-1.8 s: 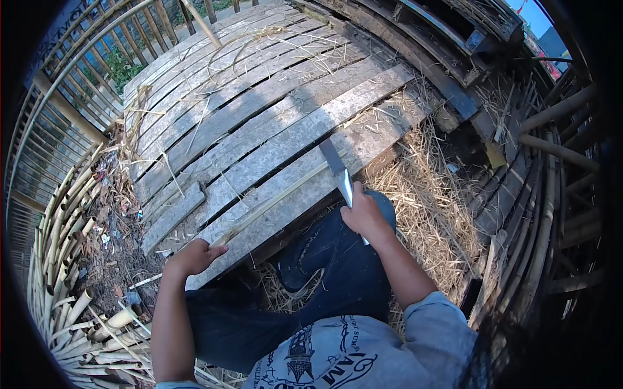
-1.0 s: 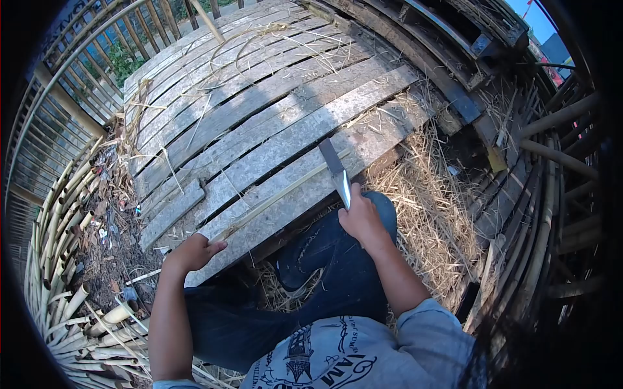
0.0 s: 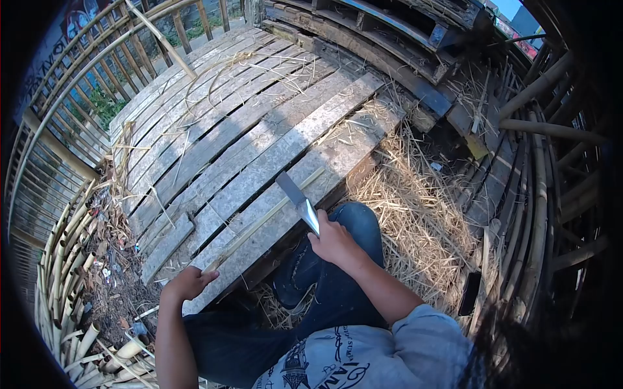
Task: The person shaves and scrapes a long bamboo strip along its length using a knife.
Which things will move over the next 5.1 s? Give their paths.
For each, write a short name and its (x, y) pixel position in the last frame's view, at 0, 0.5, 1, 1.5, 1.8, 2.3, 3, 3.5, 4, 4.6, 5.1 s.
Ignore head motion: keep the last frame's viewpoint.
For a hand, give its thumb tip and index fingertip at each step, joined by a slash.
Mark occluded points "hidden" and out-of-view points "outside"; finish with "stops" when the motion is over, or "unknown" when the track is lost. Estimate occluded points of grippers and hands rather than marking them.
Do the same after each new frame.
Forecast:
knife with steel handle: (306, 209) (305, 213) (317, 205) (305, 206) (317, 203) (318, 207) (331, 206) (326, 217) (344, 197) (327, 204) (341, 202)
long thin bamboo strip: (258, 224) (254, 229) (252, 229) (254, 227) (258, 228) (260, 229) (271, 225) stops
left hand: (217, 274)/(199, 288) (210, 283)/(193, 296) (209, 280)/(193, 294) (211, 282)/(195, 297) (214, 278)/(195, 294) (213, 281)/(195, 295) (221, 278)/(205, 293) (222, 276)/(203, 290) (220, 268)/(205, 276) stops
right hand: (313, 235)/(321, 216) (303, 241)/(316, 228) (318, 226)/(332, 206) (308, 232)/(319, 212) (317, 225)/(330, 210) (323, 231)/(334, 211) (331, 233)/(343, 215) (332, 240)/(341, 222) (345, 216)/(355, 207) (327, 230)/(340, 213) (340, 226)/(351, 214)

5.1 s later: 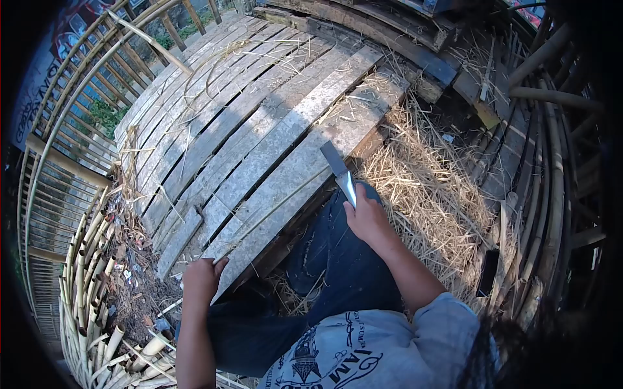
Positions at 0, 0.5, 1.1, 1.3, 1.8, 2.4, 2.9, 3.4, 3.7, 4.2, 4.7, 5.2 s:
knife with steel handle: (345, 181) (310, 207) (332, 182) (308, 201) (300, 209) (296, 208) (293, 219) (293, 221) (320, 198) (304, 214) (293, 224) (286, 226)
left hand: (226, 260)/(212, 271) (229, 258)/(216, 271) (225, 263)/(212, 275) (227, 257)/(214, 269) (231, 261)/(215, 275) (221, 267)/(208, 280) (224, 267)/(210, 280) (228, 264)/(214, 278) (234, 258)/(219, 272) (241, 257)/(226, 273) (237, 254)/(223, 270) (231, 257)/(221, 276)
right hand: (345, 206)/(356, 193) (320, 232)/(329, 212) (338, 205)/(348, 195) (314, 224)/(325, 213) (306, 233)/(315, 222) (302, 229)/(314, 218) (305, 239)/(315, 227) (302, 243)/(312, 231) (322, 223)/(334, 214) (310, 239)/(322, 230) (300, 250)/(311, 238) (293, 251)/(305, 238)

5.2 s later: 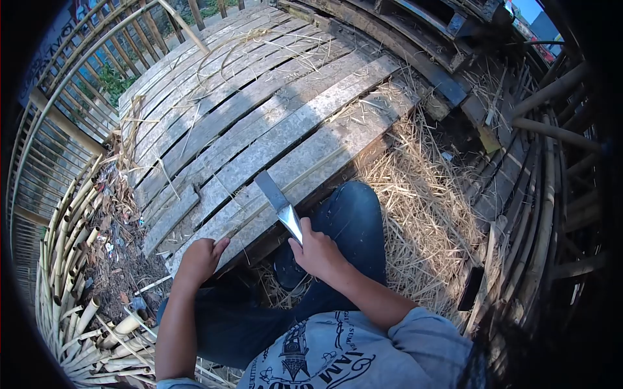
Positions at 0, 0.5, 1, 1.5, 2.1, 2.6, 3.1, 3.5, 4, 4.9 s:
knife with steel handle: (288, 215) (291, 213) (288, 218) (297, 212) (278, 232) (281, 231) (282, 231) (295, 215) (291, 223) (289, 247)
long thin bamboo strip: (279, 194) (279, 193) (277, 192) (272, 196) (287, 187) (280, 187) (284, 186) (289, 186) (291, 190) (289, 209)
left hand: (228, 240)/(213, 258) (231, 238)/(217, 255) (227, 240)/(213, 258) (224, 246)/(210, 262) (240, 240)/(228, 252) (239, 238)/(228, 247) (240, 239)/(230, 247) (242, 240)/(232, 249) (240, 247)/(231, 253) (240, 249)/(235, 249)
right hand: (292, 241)/(305, 229) (295, 240)/(307, 227) (298, 241)/(308, 228) (306, 234)/(316, 224) (281, 252)/(291, 240) (287, 258)/(297, 245) (291, 254)/(300, 241) (300, 241)/(309, 229) (297, 249)/(307, 233) (299, 282)/(299, 265)

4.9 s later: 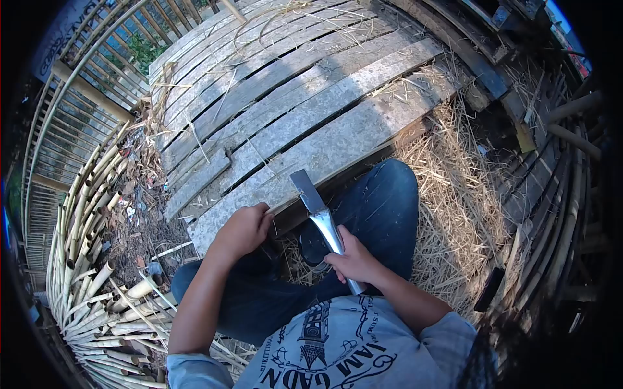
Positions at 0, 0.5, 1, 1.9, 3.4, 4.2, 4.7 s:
knife with steel handle: (322, 219) (323, 209) (325, 201) (311, 210) (365, 140) (331, 162) (341, 152)
long thin bamboo strip: (326, 179) (320, 182) (312, 163) (318, 154) (302, 154) (304, 154) (308, 156)
left hand: (271, 217)/(265, 216) (262, 216)/(253, 221) (259, 209)/(249, 217) (262, 208)/(253, 212) (228, 205)/(227, 201) (242, 205)/(237, 200) (253, 208)/(248, 207)
right hand: (328, 258)/(330, 239) (331, 247)/(333, 231) (325, 243)/(327, 225) (322, 248)/(320, 235) (362, 168)/(371, 157) (336, 193)/(344, 173) (345, 184)/(355, 167)

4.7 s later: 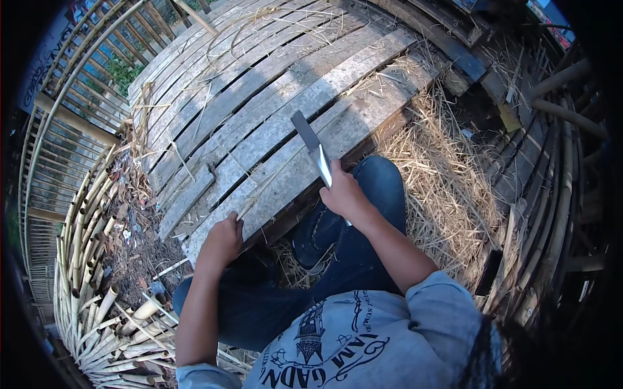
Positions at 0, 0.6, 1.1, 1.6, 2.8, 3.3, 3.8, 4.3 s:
knife with steel handle: (319, 156) (323, 147) (326, 159) (364, 133) (365, 135) (358, 137) (355, 148) (351, 152)
long thin bamboo strip: (287, 163) (293, 164) (292, 166) (296, 170) (301, 167) stops
left hand: (239, 221)/(235, 221) (248, 224)/(243, 225) (249, 226)/(244, 230) (251, 231)/(246, 235) (250, 235)/(243, 238) (247, 232)/(240, 230) (244, 232)/(236, 233) (246, 235)/(240, 238)
right hand: (326, 187)/(335, 169) (337, 179)/(342, 161) (355, 174)/(341, 152) (388, 150)/(383, 139) (372, 154)/(385, 148) (367, 159)/(375, 145) (368, 168)/(374, 152) (363, 167)/(371, 158)

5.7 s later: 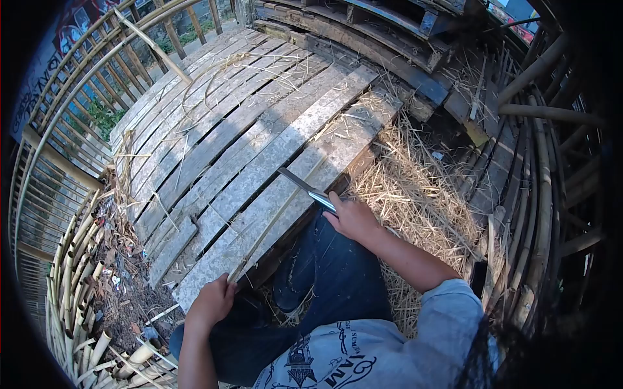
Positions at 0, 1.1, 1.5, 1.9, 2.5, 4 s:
knife with steel handle: (315, 194) (327, 181) (322, 197) (327, 190) (335, 177) (339, 173)
right hand: (326, 213)/(336, 202) (331, 198)/(340, 187) (337, 204)/(348, 193) (336, 201)/(347, 192) (339, 192)/(348, 183) (350, 185)/(355, 175)

